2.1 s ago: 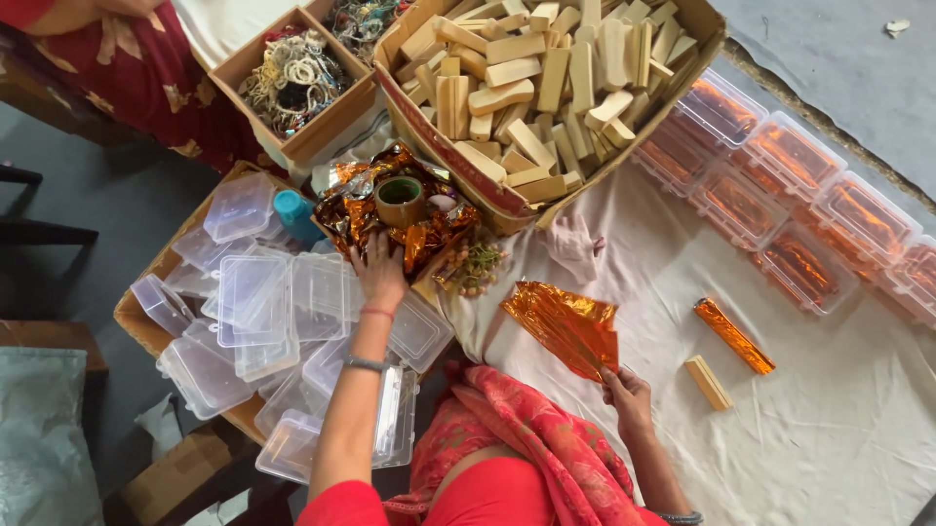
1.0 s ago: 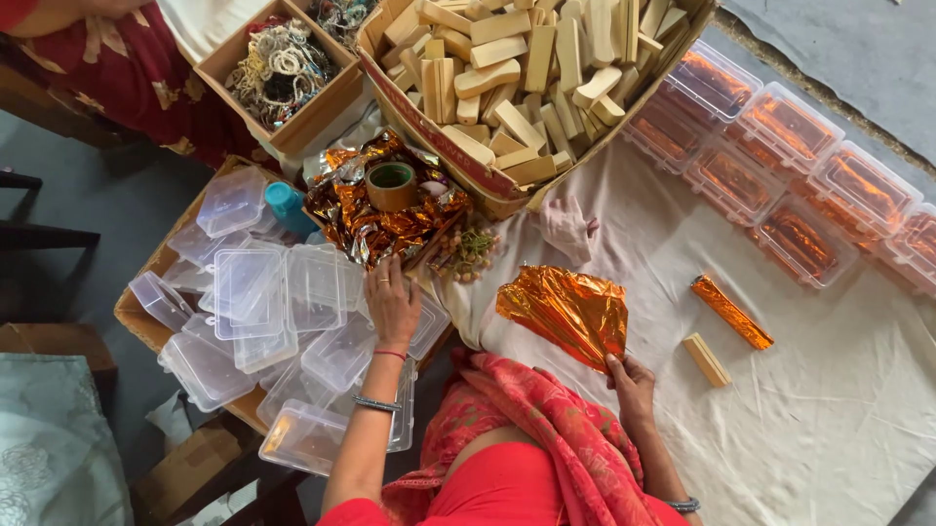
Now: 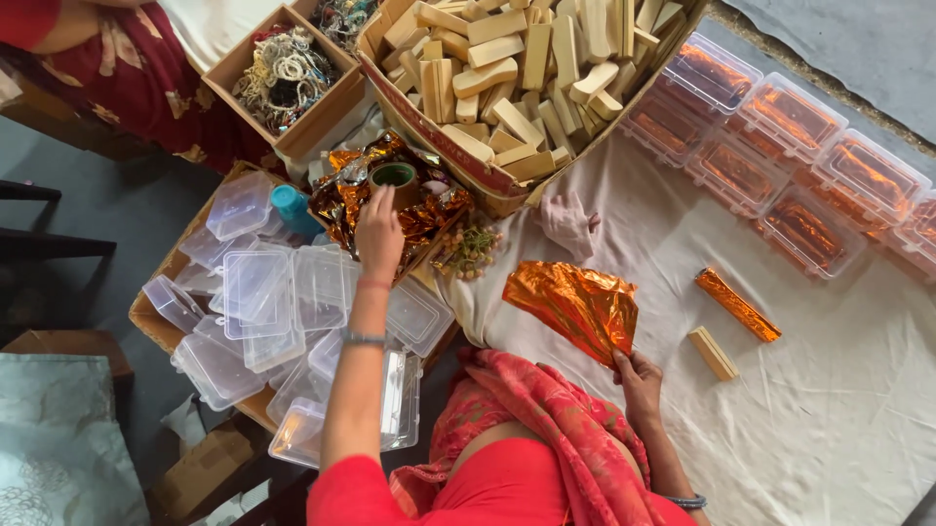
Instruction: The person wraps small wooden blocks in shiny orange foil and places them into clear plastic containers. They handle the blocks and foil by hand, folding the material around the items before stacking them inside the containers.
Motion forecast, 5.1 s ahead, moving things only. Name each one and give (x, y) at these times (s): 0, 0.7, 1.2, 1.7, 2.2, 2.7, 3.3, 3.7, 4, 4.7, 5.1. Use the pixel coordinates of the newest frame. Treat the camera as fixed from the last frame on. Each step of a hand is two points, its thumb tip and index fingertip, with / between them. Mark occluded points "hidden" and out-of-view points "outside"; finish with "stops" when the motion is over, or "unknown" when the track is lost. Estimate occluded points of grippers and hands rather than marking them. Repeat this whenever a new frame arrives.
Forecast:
orange and silver foil sheet: (576, 307) (570, 318) (587, 322) (621, 356) (630, 352) (628, 354) (627, 347) (619, 347) (628, 346) (625, 343) (642, 343)
brown tape roll: (393, 183) (398, 226) stops
left hand: (393, 211)/(390, 186) (400, 258)/(402, 245) (537, 280)/(535, 279) (607, 309)/(608, 301) (622, 333)/(630, 306) (633, 346)/(644, 312) (618, 330)/(631, 299) (610, 323)/(620, 302) (608, 322)/(627, 296) (604, 316)/(616, 295) (639, 329)/(657, 311)
right hand: (618, 351)/(611, 358) (619, 360)/(612, 369) (642, 365)/(634, 365) (668, 397)/(664, 393) (653, 412)/(650, 408) (637, 374)/(641, 353) (632, 365)/(648, 345) (639, 354)/(658, 335) (654, 355)/(669, 348) (647, 355)/(652, 334) (620, 341)/(648, 317)

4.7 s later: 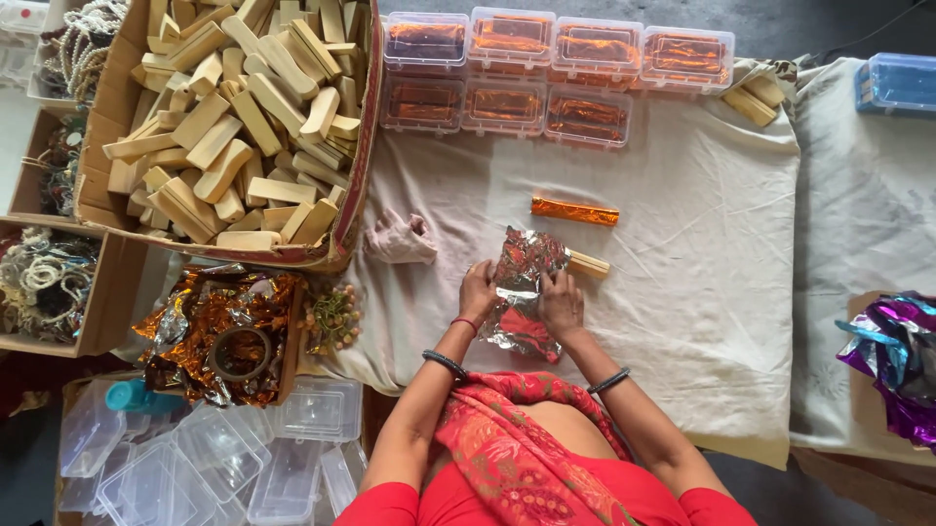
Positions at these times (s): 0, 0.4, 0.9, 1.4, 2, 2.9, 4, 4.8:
orange and silver foil sheet: (522, 292) (533, 283) (542, 286) (527, 284) (540, 281) (539, 267) (530, 282) (544, 280)
left hand: (491, 281)/(489, 258) (520, 277)/(524, 253) (538, 267)/(533, 239) (474, 288)/(454, 265) (545, 273)/(545, 243) (528, 296)/(530, 262) (509, 349)/(503, 305) (546, 255)/(547, 234)
right hand: (545, 289)/(538, 269) (520, 291)/(527, 257) (541, 291)/(558, 264) (539, 290)/(550, 260) (547, 286)/(554, 257) (513, 273)/(513, 253) (517, 272)/(536, 231) (525, 311)/(535, 270)

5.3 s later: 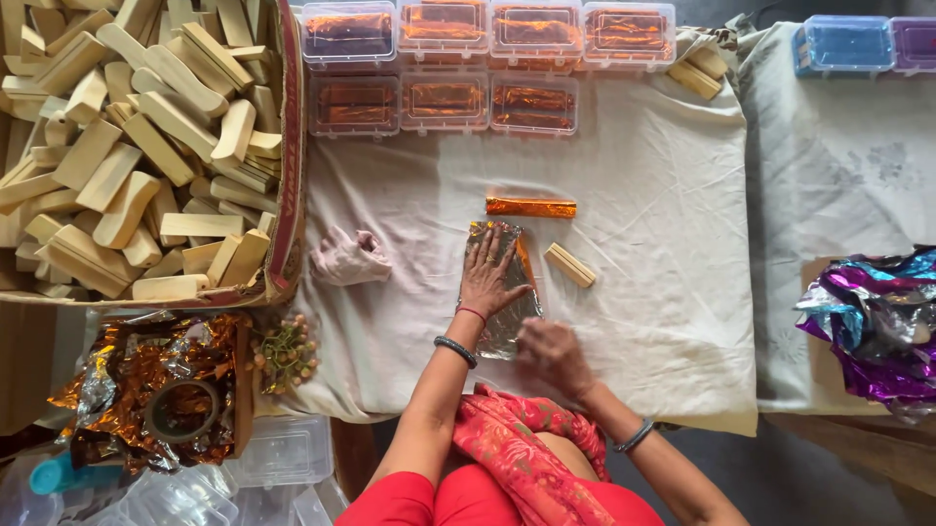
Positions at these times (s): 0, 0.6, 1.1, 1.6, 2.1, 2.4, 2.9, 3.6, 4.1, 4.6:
orange and silver foil sheet: (503, 289) (507, 276) (512, 270) (512, 277) (503, 287) (504, 287) (505, 289) (501, 289) (503, 290) (510, 292)
small wooden block: (570, 264) (569, 282) (500, 261) (520, 245) (511, 256) (508, 253) (511, 253) (507, 250) (506, 254) (515, 257)
left hand: (532, 287)/(515, 237) (520, 279)/(518, 239) (503, 266)/(520, 241) (524, 281)/(513, 241) (524, 344)/(519, 294) (508, 343)/(522, 299) (530, 355)/(540, 307) stops
right hand: (521, 362)/(515, 339) (571, 299)/(581, 283) (501, 273)/(508, 257) (524, 260)/(527, 243) (524, 262)/(520, 246) (521, 261)/(516, 245) (518, 265)/(518, 242) (512, 258)/(506, 240) (507, 264)/(503, 244) (550, 243)/(550, 226)

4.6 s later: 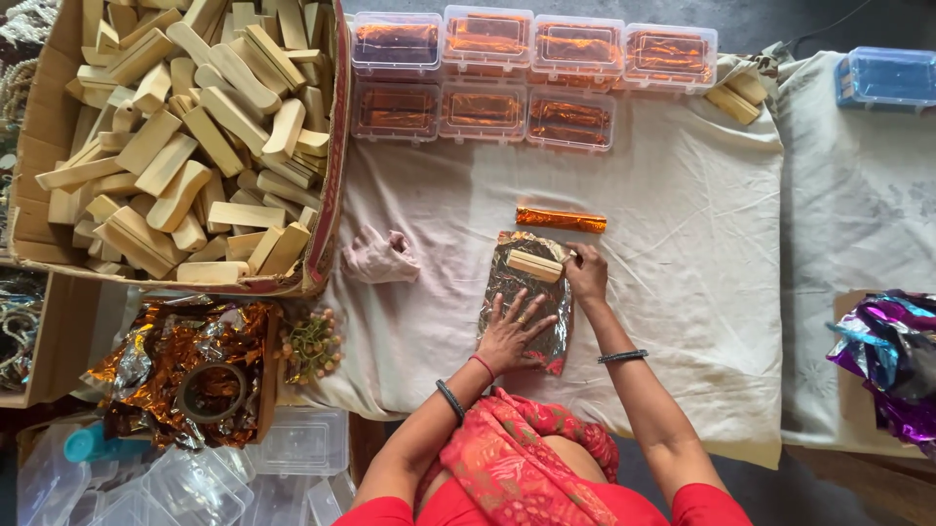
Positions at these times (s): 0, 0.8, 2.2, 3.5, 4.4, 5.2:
left hand: (543, 366)/(557, 315) (547, 369)/(558, 315) (523, 302)/(526, 266) (520, 270)/(522, 253) (532, 335)/(532, 327) (530, 332)/(552, 304)
right hand: (570, 256)/(572, 238) (538, 270)/(539, 259) (574, 287)/(573, 281) (546, 278)/(551, 266) (550, 282)/(554, 266) (554, 282)/(558, 269)

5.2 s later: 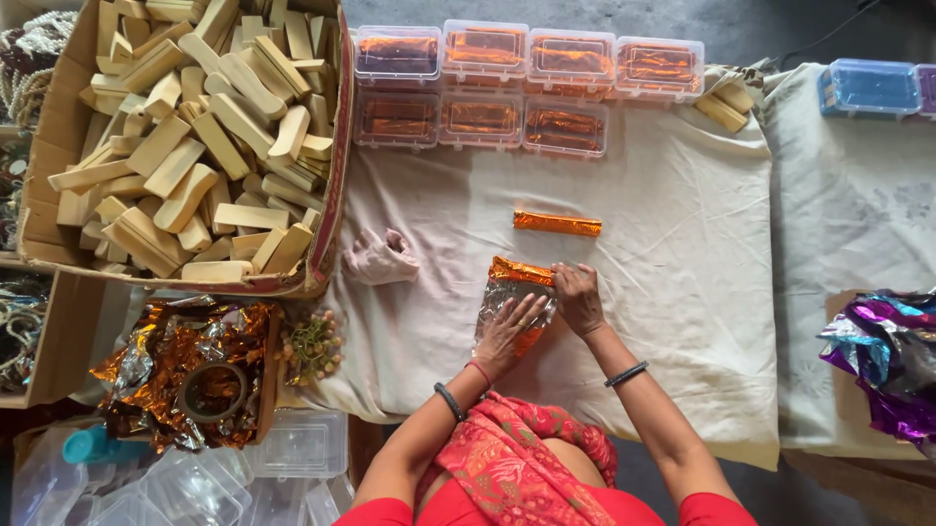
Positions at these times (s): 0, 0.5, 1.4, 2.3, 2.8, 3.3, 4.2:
left hand: (527, 336)/(548, 308) (532, 328)/(549, 299) (538, 335)/(549, 304) (536, 333)/(553, 310) (532, 335)/(551, 318) (534, 333)/(551, 314) (537, 370)/(557, 362)
right hand: (549, 286)/(552, 273) (548, 287)/(550, 278) (549, 296)/(547, 285) (547, 293)/(545, 273) (546, 298)/(546, 270) (546, 301)/(546, 273) (534, 292)/(534, 282)

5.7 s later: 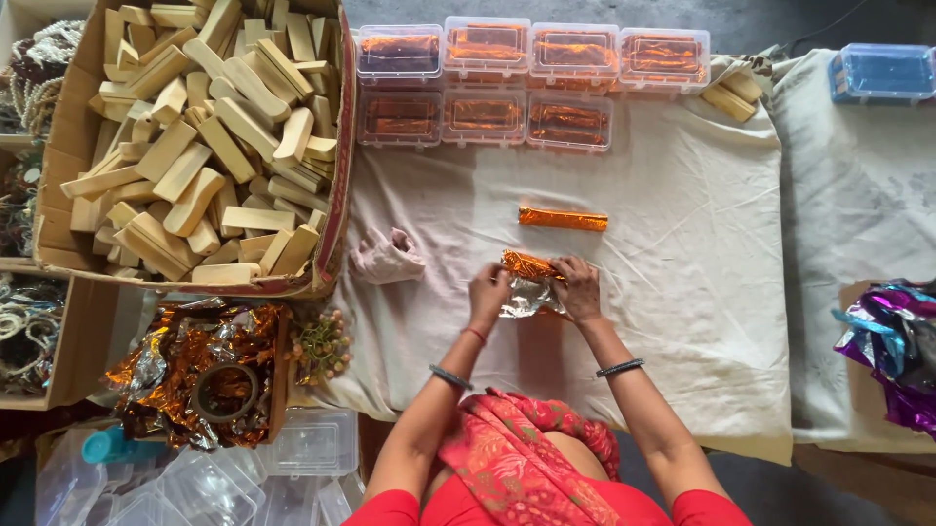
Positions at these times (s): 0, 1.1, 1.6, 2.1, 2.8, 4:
left hand: (505, 269)/(506, 267) (497, 246)/(493, 246) (524, 266)/(530, 254) (521, 265)/(526, 258) (523, 292)/(519, 270) (520, 305)/(532, 268)

